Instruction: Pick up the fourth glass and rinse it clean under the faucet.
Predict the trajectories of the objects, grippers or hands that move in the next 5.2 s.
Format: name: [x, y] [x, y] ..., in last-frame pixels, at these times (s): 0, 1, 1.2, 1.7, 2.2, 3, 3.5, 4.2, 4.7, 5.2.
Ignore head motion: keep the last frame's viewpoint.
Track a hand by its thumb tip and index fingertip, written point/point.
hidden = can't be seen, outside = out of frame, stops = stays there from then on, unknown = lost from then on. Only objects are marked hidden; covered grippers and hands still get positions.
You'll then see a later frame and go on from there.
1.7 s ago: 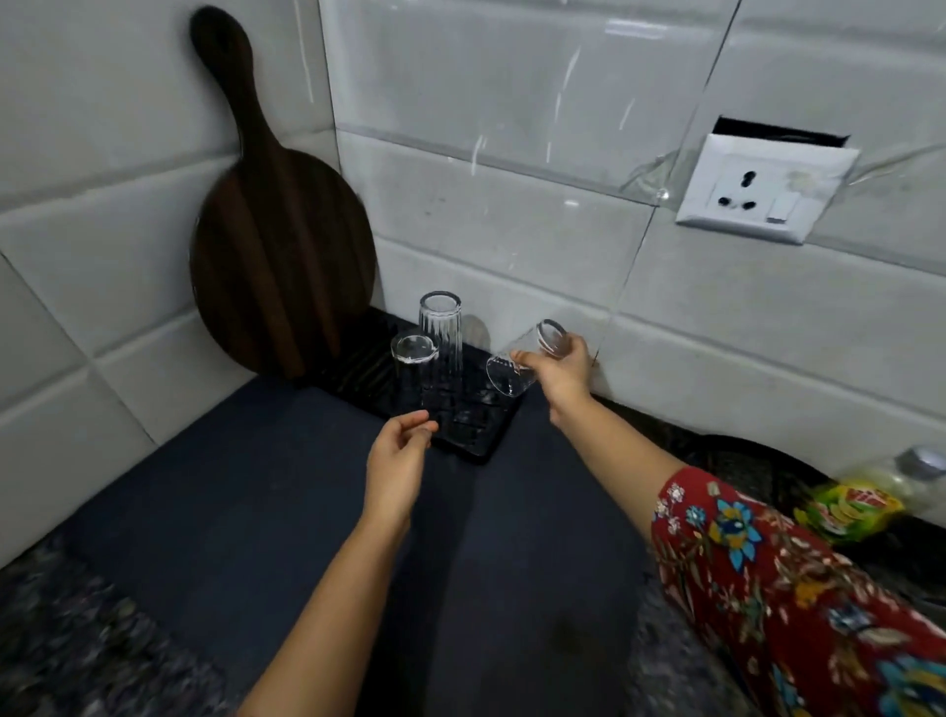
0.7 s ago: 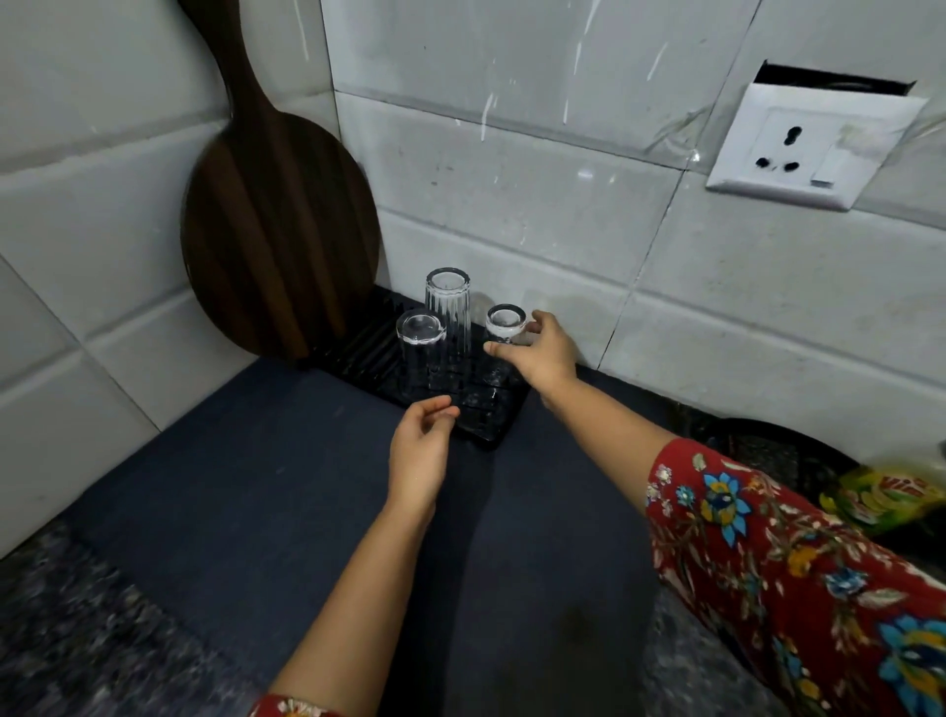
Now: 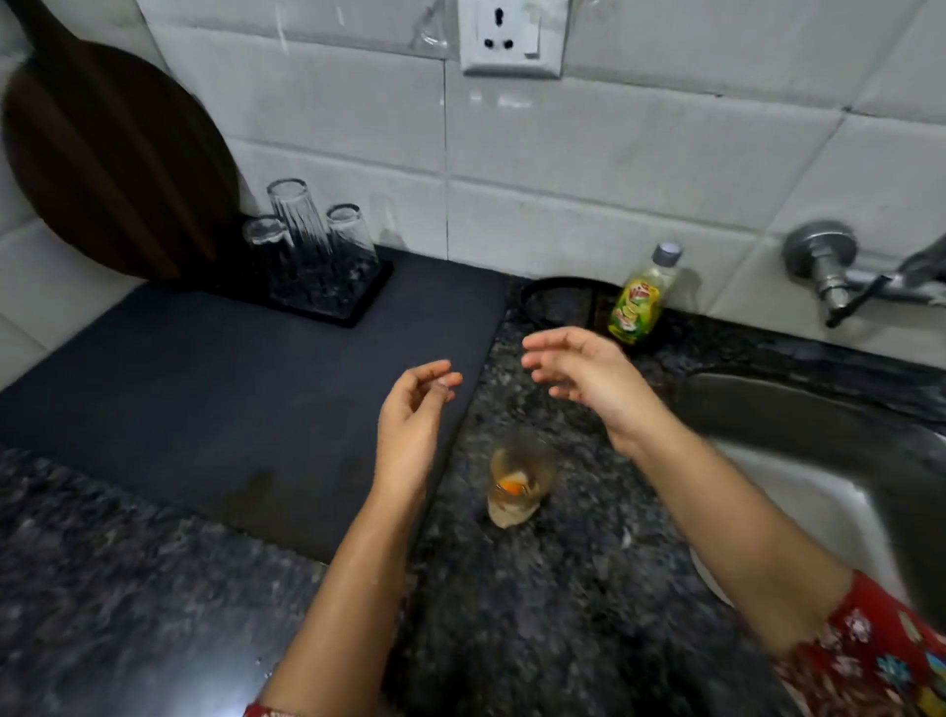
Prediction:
clear patterned drinking glass: [519, 482] [840, 510] outside outside outside [892, 475] [845, 481] [865, 490] stops
left hand: [444, 377]/[449, 364] [691, 477]/[690, 460] [799, 482]/[810, 467] [920, 304]/[847, 313] [872, 275]/[841, 329] [858, 532]/[854, 479] [823, 511]/[823, 471] [860, 531]/[853, 483] [848, 534]/[851, 478] [862, 532]/[849, 489]
right hand: [541, 361]/[523, 347] [791, 515]/[804, 466] [894, 526]/[920, 486] [936, 480]/outside [909, 459]/outside [858, 505]/[876, 442] [845, 496]/[824, 492] [862, 512]/[831, 505] [866, 515]/[845, 510] [843, 526]/[826, 524]

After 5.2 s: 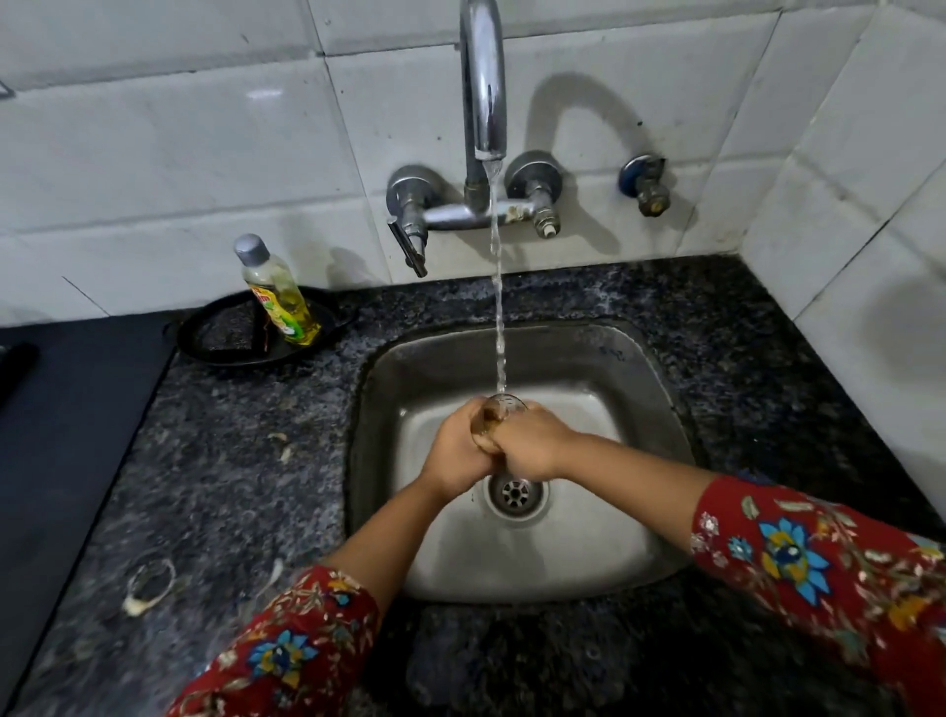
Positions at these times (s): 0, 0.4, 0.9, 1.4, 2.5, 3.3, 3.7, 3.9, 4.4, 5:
clear patterned drinking glass: [495, 424] [465, 453] [491, 433] [501, 416] [478, 445] [495, 401] [486, 416] [499, 404] [494, 405] [490, 384]
left hand: [512, 459]/[505, 419] [436, 450]/[455, 414] [494, 478]/[510, 417] [516, 447]/[516, 405] [509, 453]/[481, 397] [516, 372]/[502, 383] [516, 426]/[515, 384] [533, 417]/[532, 386] [527, 418]/[518, 384] [520, 404]/[504, 374]
right hand: [504, 457]/[495, 460] [498, 476]/[476, 452] [509, 455]/[501, 453] [516, 439]/[507, 441] [510, 418]/[474, 406] [505, 454]/[512, 393] [509, 391]/[491, 378] [502, 384]/[504, 397] [501, 371]/[506, 381] [486, 358]/[493, 373]

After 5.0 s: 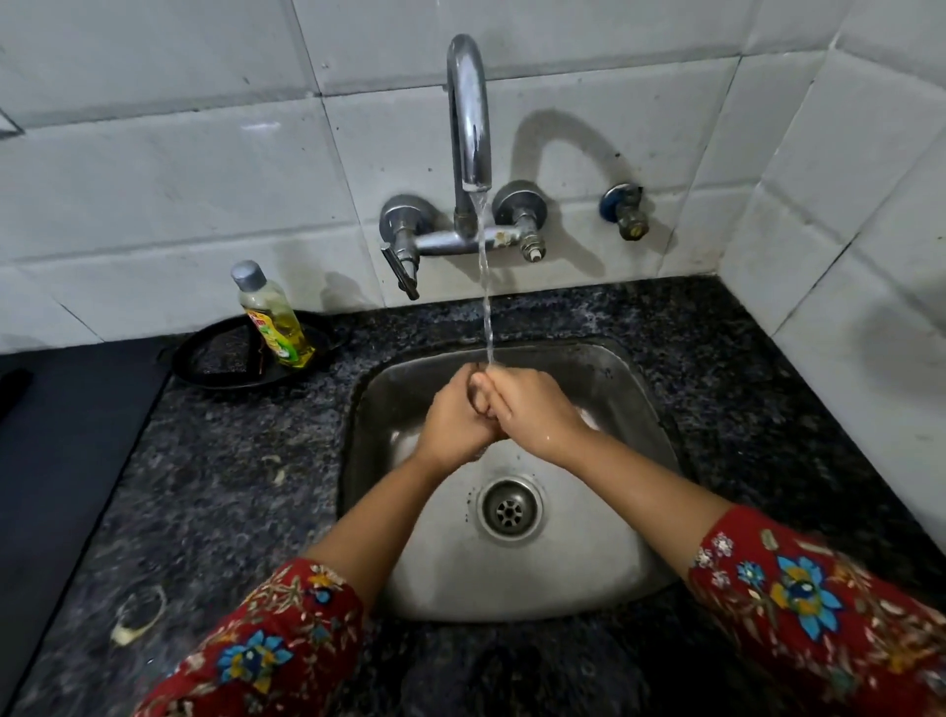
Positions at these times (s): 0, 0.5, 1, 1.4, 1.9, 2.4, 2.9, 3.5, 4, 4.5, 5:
clear patterned drinking glass: [482, 402] [475, 411] [477, 415] [474, 413] [483, 408] [483, 413] [474, 460] [472, 397] [480, 390] [474, 387] [483, 399]
left hand: [511, 421]/[495, 392] [505, 432]/[507, 397] [508, 435]/[515, 409] [505, 429]/[495, 396] [510, 402]/[498, 377] [496, 443]/[513, 397] [491, 414]/[490, 438] [448, 362]/[495, 380] [518, 376]/[497, 382] [481, 353]/[490, 371] [470, 355]/[507, 383]
right hand: [477, 376]/[484, 391] [484, 380]/[484, 399] [491, 379]/[489, 403] [471, 382]/[480, 400] [481, 357]/[487, 386] [500, 433]/[487, 436] [509, 399]/[489, 396] [466, 429]/[472, 360] [497, 416]/[514, 393] [466, 412]/[491, 384] [474, 444]/[490, 394]

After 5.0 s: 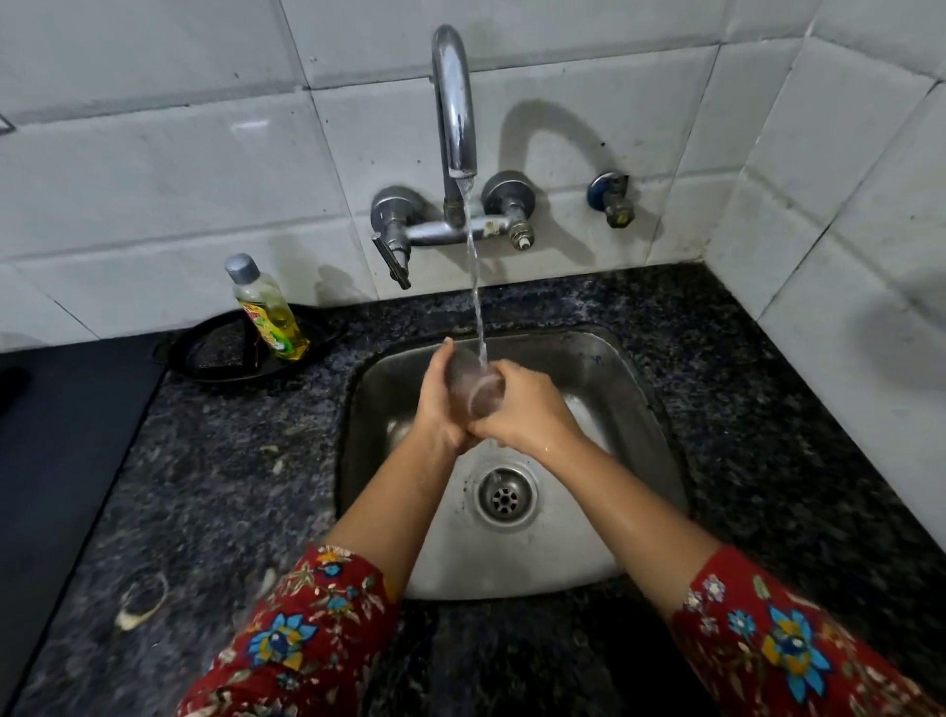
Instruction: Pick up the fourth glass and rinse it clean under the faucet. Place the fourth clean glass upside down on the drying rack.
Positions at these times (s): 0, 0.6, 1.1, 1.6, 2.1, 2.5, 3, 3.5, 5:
clear patterned drinking glass: [475, 384] [500, 395] [499, 421] [470, 396] [500, 418] [487, 391] [486, 391] [509, 417] outside
left hand: [462, 342]/[498, 368] [452, 349]/[484, 357] [469, 355]/[491, 381] [437, 396]/[503, 422] [463, 336]/[451, 348] [427, 279]/[366, 232] [438, 313]/[401, 273] [459, 414]/[457, 401] outside
right hand: [467, 428]/[482, 380] [464, 415]/[479, 377] [483, 445]/[499, 398] [443, 411]/[478, 383] [483, 455]/[492, 397] [472, 427]/[480, 370] [483, 440]/[493, 367] [531, 446]/[514, 382] outside

